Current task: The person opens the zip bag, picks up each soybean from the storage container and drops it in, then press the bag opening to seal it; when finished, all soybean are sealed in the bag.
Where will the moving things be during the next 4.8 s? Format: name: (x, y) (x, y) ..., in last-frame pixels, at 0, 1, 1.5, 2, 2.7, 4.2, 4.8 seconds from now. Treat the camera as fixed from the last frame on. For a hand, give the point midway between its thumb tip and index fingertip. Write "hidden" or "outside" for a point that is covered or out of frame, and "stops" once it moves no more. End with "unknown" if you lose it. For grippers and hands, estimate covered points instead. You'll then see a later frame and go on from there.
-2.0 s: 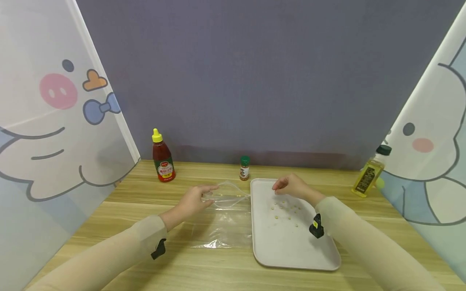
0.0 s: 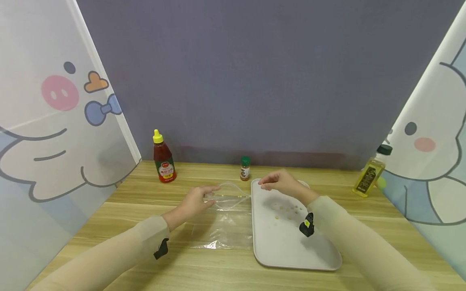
small yellow soybean: (260, 184) (232, 185) hidden hidden hidden hidden hidden
small yellow soybean: hidden hidden hidden hidden (275, 202) (253, 177) (232, 184)
right hand: (261, 188) (231, 189) (252, 188) (272, 197) (276, 207) (253, 179) (231, 186)

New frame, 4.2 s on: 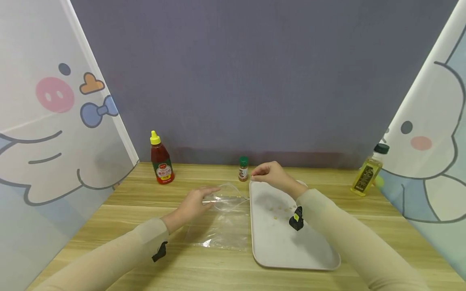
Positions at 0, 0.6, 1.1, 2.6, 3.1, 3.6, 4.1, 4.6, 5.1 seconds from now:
small yellow soybean: (251, 178) (230, 184) (229, 185) hidden hidden hidden hidden hidden hidden
small yellow soybean: hidden hidden hidden hidden hidden (294, 205) (293, 196) (280, 184) (253, 177)
right hand: (251, 180) (229, 187) (227, 187) (295, 196) (297, 209) (297, 211) (295, 200) (282, 186) (252, 180)

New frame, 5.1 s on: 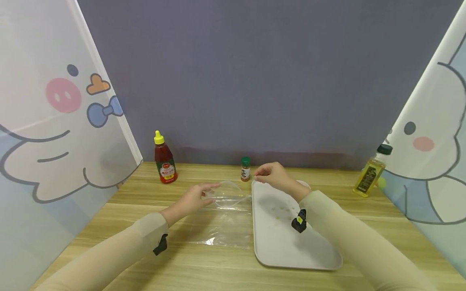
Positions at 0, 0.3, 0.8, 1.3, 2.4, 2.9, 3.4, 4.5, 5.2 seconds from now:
small yellow soybean: (255, 177) (236, 184) (232, 185) hidden hidden hidden hidden hidden hidden
small yellow soybean: hidden hidden hidden hidden hidden (300, 208) (300, 206) (264, 177) (235, 185)
right hand: (254, 180) (235, 186) (232, 189) (259, 185) (304, 208) (304, 212) (303, 208) (264, 180) (234, 188)

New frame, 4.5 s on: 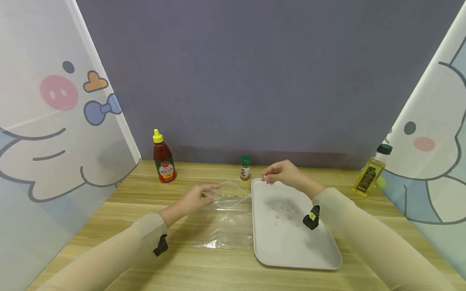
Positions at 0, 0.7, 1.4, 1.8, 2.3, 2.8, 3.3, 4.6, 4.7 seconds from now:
small yellow soybean: (264, 177) (234, 184) hidden hidden hidden hidden hidden hidden hidden
small yellow soybean: (273, 208) (273, 208) (273, 208) (273, 208) (273, 208) (271, 206) (270, 204) (233, 184) (231, 184)
right hand: (264, 180) (233, 188) (256, 190) (270, 203) (273, 211) (273, 211) (272, 207) (232, 187) (230, 188)

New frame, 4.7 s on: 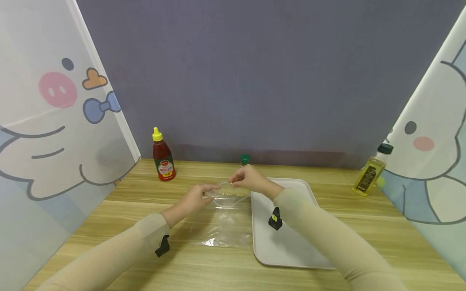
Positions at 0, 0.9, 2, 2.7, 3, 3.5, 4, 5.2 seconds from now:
small yellow soybean: hidden (281, 206) (280, 205) (273, 193) (260, 188) (240, 184) (235, 183) hidden
right hand: (229, 187) (263, 189) (284, 211) (273, 195) (261, 190) (238, 188) (235, 186) (293, 205)

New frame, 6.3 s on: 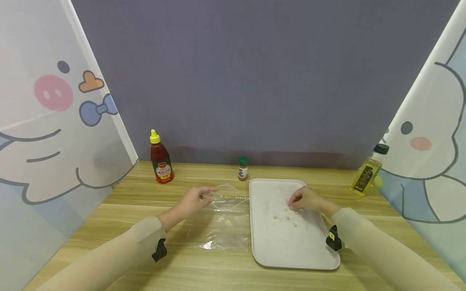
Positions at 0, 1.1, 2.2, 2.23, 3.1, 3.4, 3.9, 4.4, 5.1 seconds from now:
small yellow soybean: (289, 207) (263, 180) (241, 184) (242, 184) hidden hidden hidden hidden hidden
small yellow soybean: hidden hidden hidden hidden (295, 212) (295, 212) (295, 212) (294, 213) (289, 201)
right hand: (291, 210) (263, 181) (240, 188) (242, 188) (287, 202) (296, 211) (298, 219) (297, 218) (292, 206)

